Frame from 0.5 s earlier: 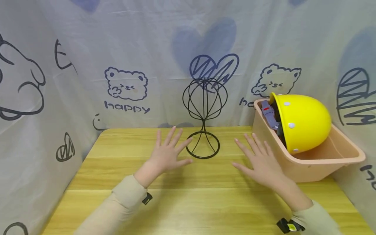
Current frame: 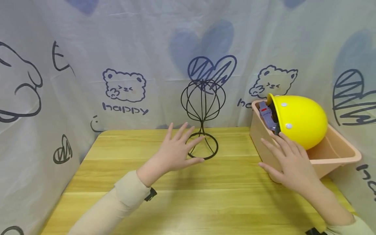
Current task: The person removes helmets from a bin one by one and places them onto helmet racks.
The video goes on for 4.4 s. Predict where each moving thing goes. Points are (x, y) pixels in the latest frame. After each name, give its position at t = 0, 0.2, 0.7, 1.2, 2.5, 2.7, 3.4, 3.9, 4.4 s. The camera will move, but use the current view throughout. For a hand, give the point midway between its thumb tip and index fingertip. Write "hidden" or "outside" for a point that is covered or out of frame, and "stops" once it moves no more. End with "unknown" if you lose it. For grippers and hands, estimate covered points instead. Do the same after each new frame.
left hand: (202, 146) (208, 143) (223, 136) (237, 133) (259, 119) (260, 118) (263, 110) (267, 109) (266, 113)
right hand: (255, 150) (270, 149) (298, 151) (302, 157) (305, 159) stops

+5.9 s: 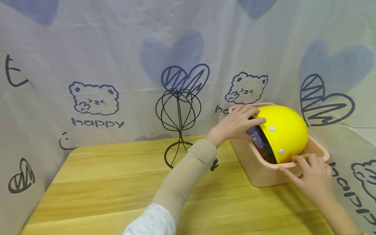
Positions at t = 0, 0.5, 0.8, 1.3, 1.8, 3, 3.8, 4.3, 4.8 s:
yellow hard hat: (281, 133) (275, 120) (275, 116) (275, 112) (270, 106) (241, 89) (216, 76) (200, 74) (195, 76)
left hand: (254, 132) (253, 125) (254, 122) (254, 120) (250, 116) (221, 101) (198, 92) (184, 91) (181, 92)

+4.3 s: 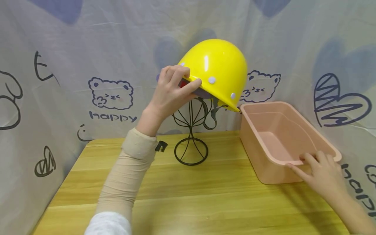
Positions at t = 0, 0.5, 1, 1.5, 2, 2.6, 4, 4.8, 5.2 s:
yellow hard hat: (214, 72) (209, 74) (200, 78) (197, 83) (194, 89) (194, 94) (192, 98) stops
left hand: (197, 88) (194, 89) (189, 93) (187, 100) (187, 111) (188, 121) (188, 133) (191, 136) (192, 139)

